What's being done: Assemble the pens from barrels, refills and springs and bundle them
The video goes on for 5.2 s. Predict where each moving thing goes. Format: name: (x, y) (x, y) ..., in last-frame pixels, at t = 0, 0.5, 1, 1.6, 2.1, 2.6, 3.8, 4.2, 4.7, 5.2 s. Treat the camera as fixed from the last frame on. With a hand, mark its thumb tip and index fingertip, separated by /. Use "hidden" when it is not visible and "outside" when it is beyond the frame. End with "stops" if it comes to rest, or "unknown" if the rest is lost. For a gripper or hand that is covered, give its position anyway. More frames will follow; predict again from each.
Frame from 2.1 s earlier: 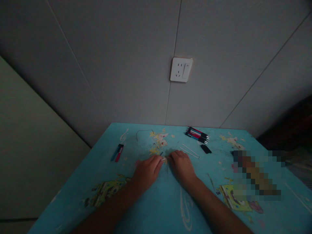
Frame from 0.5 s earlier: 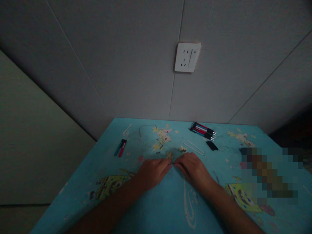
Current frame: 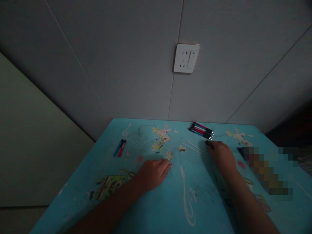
black pen grip with tip: (209, 144) (203, 140) (176, 157) (168, 163) (168, 164) (169, 167) (169, 153) (170, 149) (174, 153) (173, 154)
left hand: (169, 167)/(167, 170) (166, 163)/(165, 166) (166, 162)/(165, 164) (168, 167)/(168, 160) (167, 169)/(167, 162) (167, 169)/(168, 165) (162, 159)/(168, 151) (164, 157)/(167, 155) stops
right hand: (208, 146)/(208, 144) (207, 144)/(206, 143) (182, 159)/(179, 157) (175, 166)/(173, 161) (173, 167)/(175, 169) (173, 165)/(176, 171) (182, 154)/(180, 148) (182, 152)/(180, 151) (183, 152)/(182, 150) (180, 154)/(178, 152)

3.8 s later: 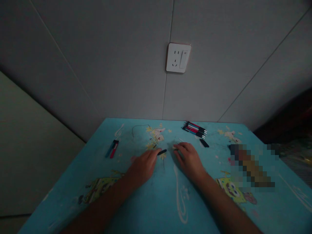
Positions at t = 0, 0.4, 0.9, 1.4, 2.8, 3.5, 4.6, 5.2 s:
blue pen barrel: hidden (155, 153) (154, 155) (152, 156) (145, 145) (149, 147) (153, 149) (152, 148)
black pen grip with tip: (162, 152) (163, 148) (167, 152) (166, 153) (156, 157) (160, 156) (165, 155) (163, 156)
left hand: (156, 158)/(162, 151) (157, 156)/(160, 154) (158, 157)/(159, 154) (156, 158)/(158, 154) (147, 144)/(139, 136) (148, 147)/(139, 138) (150, 149)/(144, 143) (149, 149)/(143, 143)
right hand: (175, 153)/(173, 147) (176, 151)/(174, 150) (176, 151)/(175, 149) (173, 153)/(172, 151) (162, 167)/(161, 164) (165, 163)/(162, 160) (171, 157)/(168, 165) (170, 160)/(167, 169)

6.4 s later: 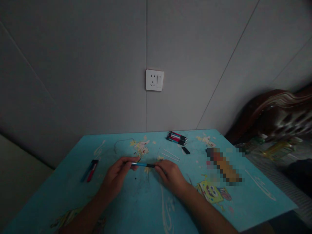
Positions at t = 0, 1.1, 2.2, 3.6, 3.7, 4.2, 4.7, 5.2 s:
blue pen barrel: (139, 164) (176, 134) (173, 134) stops
red pen barrel: (92, 172) hidden hidden (142, 167) (142, 164) (144, 165) (143, 175) (144, 179)
left hand: (131, 162)/(135, 159) (121, 159)/(124, 155) (100, 162)/(98, 162) (137, 165)/(136, 161) (137, 165)/(135, 161) (138, 167)/(138, 163) (143, 176)/(146, 172) (143, 179)/(146, 174)
right hand: (157, 168)/(152, 167) (187, 135)/(187, 137) (137, 168)/(132, 166) (154, 168)/(153, 167) (155, 167)/(154, 164) (157, 166)/(155, 165) (160, 182)/(158, 179) (159, 178)/(154, 174)

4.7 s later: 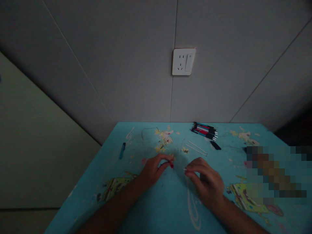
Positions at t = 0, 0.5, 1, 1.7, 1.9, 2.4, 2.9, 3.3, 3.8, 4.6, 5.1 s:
red pen barrel: (170, 164) (172, 168) (173, 166) (174, 166) (174, 166) (175, 165) (174, 159) (155, 143) (166, 151) (173, 166) hidden
white pen refill: (196, 150) (196, 150) (196, 150) (196, 150) (196, 150) (196, 150) (196, 150) (191, 148) (183, 151) hidden hidden
small white pen plunger: (185, 170) (181, 164) (183, 167) (182, 167) (182, 167) (183, 166) hidden hidden hidden hidden hidden
left hand: (169, 163)/(172, 161) (168, 166)/(172, 163) (171, 166)/(173, 162) (171, 167)/(174, 164) (171, 167)/(174, 163) (171, 167)/(173, 164) (172, 165)/(174, 159) (156, 148)/(157, 141) (162, 153)/(167, 150) (169, 168)/(173, 165) (169, 170)/(176, 165)
right hand: (188, 174)/(187, 171) (186, 170)/(181, 165) (188, 172)/(184, 167) (188, 173)/(184, 169) (188, 173)/(184, 169) (188, 173)/(183, 167) (187, 165)/(183, 152) (197, 152)/(197, 151) (191, 153)/(189, 152) (180, 166)/(176, 159) (177, 170)/(174, 162)

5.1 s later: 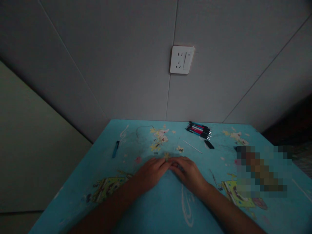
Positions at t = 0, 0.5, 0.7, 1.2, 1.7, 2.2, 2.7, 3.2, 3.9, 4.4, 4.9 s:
white pen refill: hidden (168, 163) (168, 164) (169, 160) (170, 164) (164, 153) (163, 152) (171, 161) (169, 158) (168, 157) (167, 164)
small pen spring: hidden (156, 153) (156, 153) (156, 153) (156, 153) (157, 149) (157, 146) (164, 149) (175, 156) (175, 155) hidden
left hand: (164, 169)/(171, 164) (164, 166)/(165, 163) (165, 168)/(165, 165) (163, 163)/(161, 165) (165, 166)/(163, 168) (159, 158)/(159, 159) (156, 155)/(159, 154) (167, 165)/(168, 166) (163, 161)/(162, 163) (163, 161)/(162, 163) (165, 166)/(167, 164)
right hand: (171, 168)/(169, 161) (174, 165)/(172, 166) (174, 166)/(172, 167) (191, 148)/(189, 149) (190, 150)/(188, 149) (187, 152)/(185, 151) (180, 156)/(178, 156) (170, 168)/(168, 166) (180, 157)/(178, 155) (179, 158)/(177, 156) (173, 165)/(172, 160)

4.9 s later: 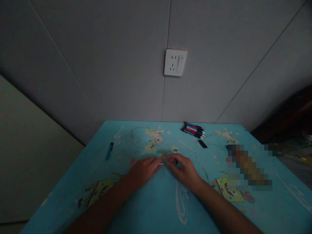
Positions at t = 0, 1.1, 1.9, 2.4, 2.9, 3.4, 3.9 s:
black pen grip with tip: (201, 144) (186, 143) (172, 154) (164, 162) (165, 164) stops
white pen refill: (161, 164) (161, 157) (161, 158) hidden hidden hidden hidden
left hand: (160, 166)/(162, 164) (157, 161)/(159, 161) (157, 161)/(158, 162) (160, 166)/(162, 162) stops
right hand: (168, 165)/(166, 160) (189, 145)/(188, 142) (178, 154)/(175, 153) (168, 164)/(164, 162) (167, 165)/(167, 166) (168, 165)/(166, 165) (165, 173)/(163, 165)

